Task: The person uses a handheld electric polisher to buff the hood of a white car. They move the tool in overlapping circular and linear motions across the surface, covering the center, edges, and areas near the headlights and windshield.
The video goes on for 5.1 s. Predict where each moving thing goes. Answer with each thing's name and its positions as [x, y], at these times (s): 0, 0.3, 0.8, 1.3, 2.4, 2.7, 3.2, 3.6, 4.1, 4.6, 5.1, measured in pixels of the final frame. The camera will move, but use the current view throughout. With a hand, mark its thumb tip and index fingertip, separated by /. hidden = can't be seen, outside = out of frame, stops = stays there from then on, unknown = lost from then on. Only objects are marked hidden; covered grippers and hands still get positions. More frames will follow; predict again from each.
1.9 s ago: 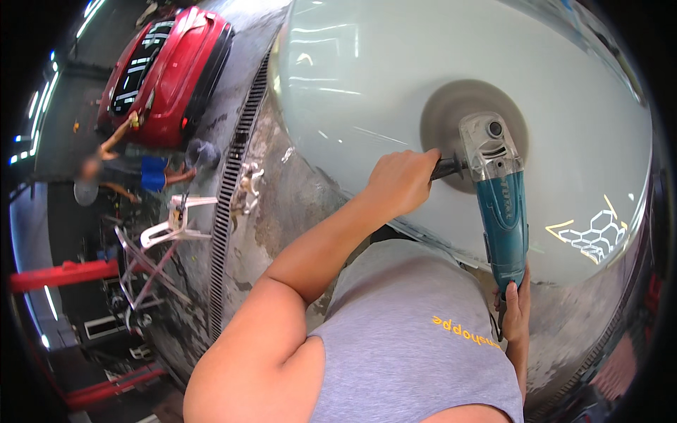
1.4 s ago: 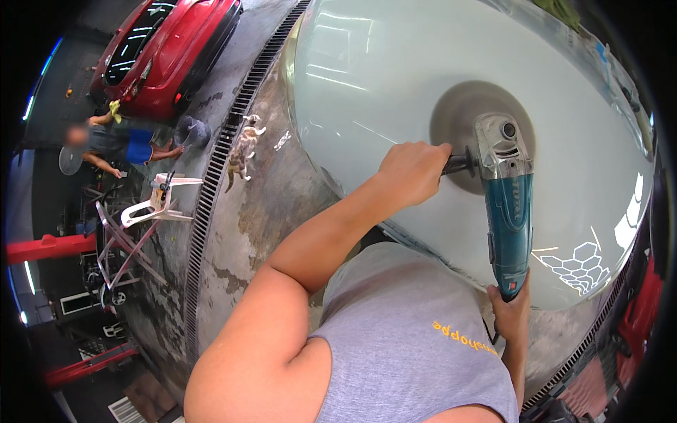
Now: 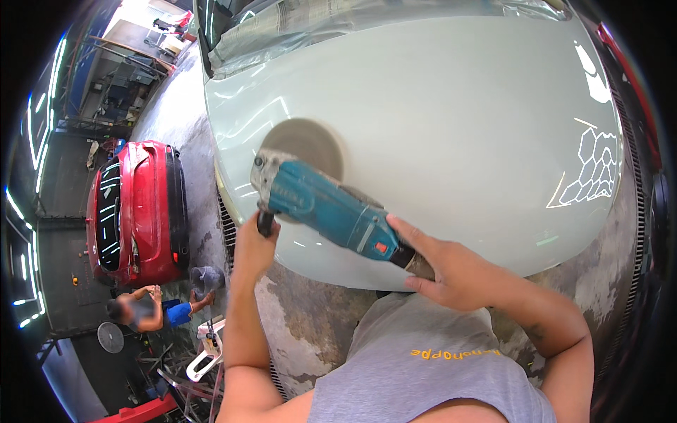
teal electric polisher: [309, 198] [293, 116] [318, 179] [341, 243] [307, 90] [363, 82] [426, 72] [314, 86] [362, 66] [330, 83] [279, 100]
left hand: [275, 224]/[269, 220] [247, 148]/[244, 143] [256, 211]/[256, 206] [292, 271]/[291, 264] [248, 140]/[249, 133] [282, 121]/[282, 116] [325, 99]/[326, 91] [244, 132]/[247, 123] [276, 115]/[276, 107] [257, 129]/[257, 121] [232, 151]/[232, 143]
right hand: [409, 280]/[394, 211] [377, 197]/[366, 126] [415, 265]/[398, 197] [444, 307]/[424, 251] [409, 150]/[395, 100] [482, 169]/[460, 102] [529, 189]/[513, 119] [411, 140]/[398, 90] [488, 138]/[461, 84] [442, 148]/[420, 97] [368, 140]/[356, 98]

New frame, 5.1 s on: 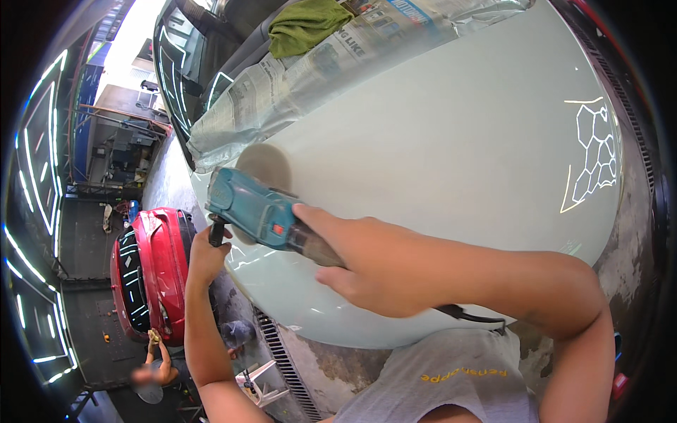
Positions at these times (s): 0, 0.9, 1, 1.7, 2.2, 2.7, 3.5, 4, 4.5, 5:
teal electric polisher: [252, 206] [263, 198] [244, 198] [345, 224] [396, 201] [259, 231] [534, 228] [381, 260] [332, 315] [576, 228]
left hand: [228, 246]/[226, 238] [230, 237]/[229, 229] [220, 239]/[219, 231] [290, 252]/[284, 243] [307, 220]/[304, 203] [220, 255]/[220, 254] [438, 252]/[441, 226] [299, 286]/[300, 261] [307, 337]/[301, 328] [514, 352]/[510, 335]
right hand: [328, 274]/[316, 211] [353, 271]/[340, 208] [315, 266]/[306, 210] [438, 299]/[446, 247] [477, 305]/[472, 227] [327, 291]/[323, 231] [550, 330]/[566, 279] [448, 340]/[453, 285] [416, 357]/[407, 312] [570, 330]/[577, 308]

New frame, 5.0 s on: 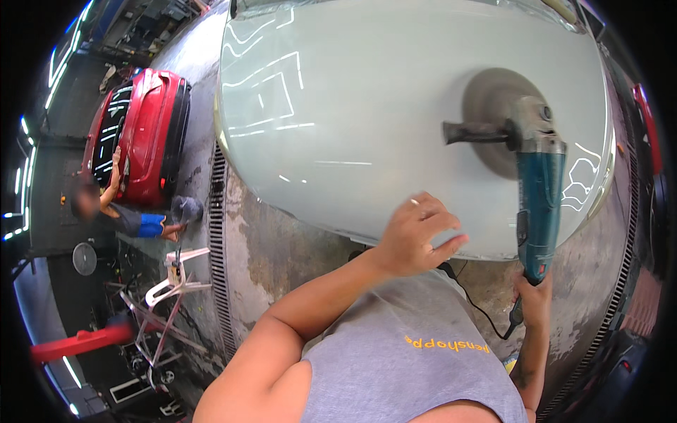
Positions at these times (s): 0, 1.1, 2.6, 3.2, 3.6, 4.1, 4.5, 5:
teal electric polisher: [538, 174] [330, 178] [359, 182] [378, 98] [378, 50] [369, 107] [381, 134] [326, 165]
left hand: [456, 235]/[458, 205] [311, 194]/[351, 162] [356, 201]/[383, 163] [352, 98]/[398, 84] [345, 42]/[391, 44] [336, 103]/[381, 93] [350, 144]/[393, 120] [294, 188]/[333, 146]
right hand: [513, 275]/[523, 259] [377, 253]/[397, 202] [424, 232]/[435, 190] [436, 185]/[442, 124] [421, 130]/[424, 90] [421, 194]/[421, 141] [440, 224]/[441, 162] [391, 234]/[383, 167]

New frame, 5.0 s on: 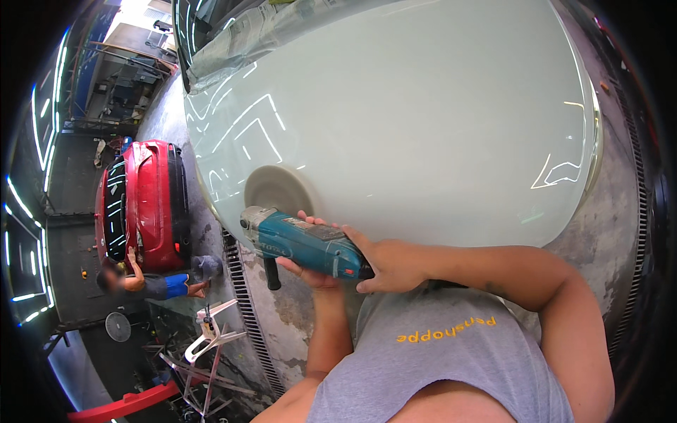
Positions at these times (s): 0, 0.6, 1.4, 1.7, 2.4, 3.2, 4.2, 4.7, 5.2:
teal electric polisher: [295, 239] [288, 147] [285, 185] [291, 223] [257, 141] [260, 201] [367, 138] [261, 237] [409, 166]
left hand: [274, 264]/[300, 214] [252, 162]/[298, 123] [253, 190]/[293, 165] [263, 236]/[298, 201] [226, 151]/[266, 123] [236, 212]/[270, 183] [358, 143]/[398, 133] [240, 247]/[263, 213] [399, 175]/[434, 160]
right hand: [367, 289]/[348, 224] [364, 223]/[355, 149] [364, 251]/[351, 187] [373, 282]/[355, 219] [316, 203]/[316, 147] [332, 253]/[320, 197] [451, 256]/[444, 178] [329, 273]/[307, 218] [471, 270]/[479, 207]

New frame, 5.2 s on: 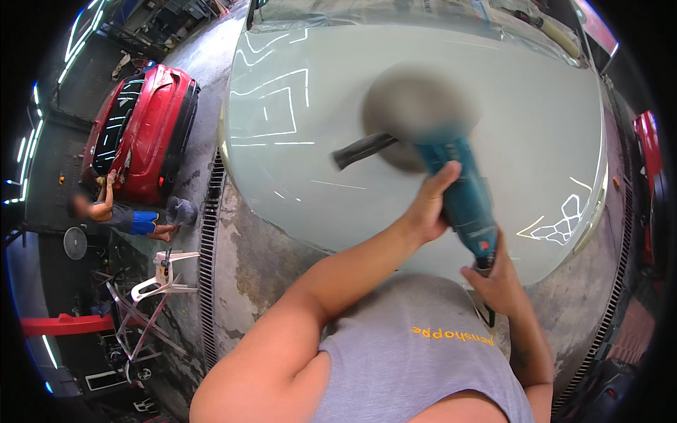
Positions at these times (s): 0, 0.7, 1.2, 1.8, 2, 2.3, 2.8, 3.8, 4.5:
teal electric polisher: [450, 162] [347, 208] [318, 199] [454, 270] [400, 256] [328, 235] [273, 193] [311, 245] [247, 210]
left hand: [449, 160]/[471, 166] [309, 218]/[299, 208] [286, 203]/[285, 193] [398, 257]/[403, 241] [348, 250]/[351, 232] [282, 224]/[285, 207] [247, 184]/[250, 174] [263, 226]/[275, 210] [217, 191]/[230, 177]
right hand: [471, 272]/[491, 220] [414, 287]/[418, 226] [369, 284]/[385, 232] [439, 337]/[459, 316] [405, 330]/[430, 303] [339, 303]/[364, 279] [286, 266]/[316, 247] [301, 294]/[311, 296] [243, 265]/[252, 260]

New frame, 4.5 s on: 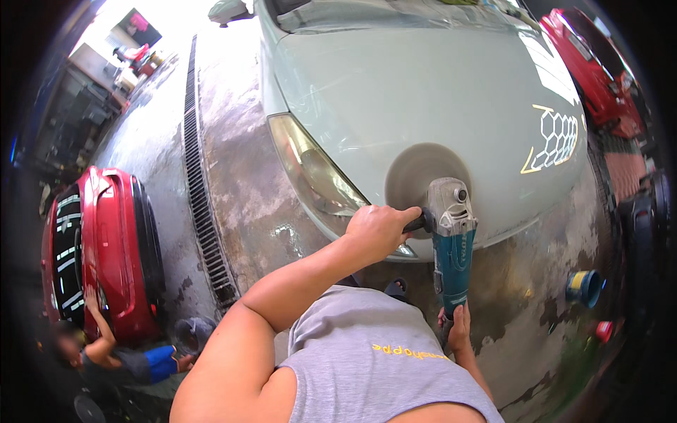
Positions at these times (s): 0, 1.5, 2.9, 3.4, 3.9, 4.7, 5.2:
teal electric polisher: [452, 238] [401, 246] [336, 69] [302, 55] [306, 51] [425, 50] [357, 77]
left hand: [412, 237]/[415, 212] [373, 215]/[379, 200] [292, 60]/[307, 53] [257, 56]/[272, 45] [260, 53]/[274, 42] [391, 36]/[399, 28] [305, 66]/[315, 53]
right hand: [461, 304]/[450, 298] [354, 308]/[355, 311] [340, 126]/[336, 172] [315, 97]/[310, 136] [319, 88]/[317, 129] [464, 103]/[439, 138] [372, 137]/[358, 177]

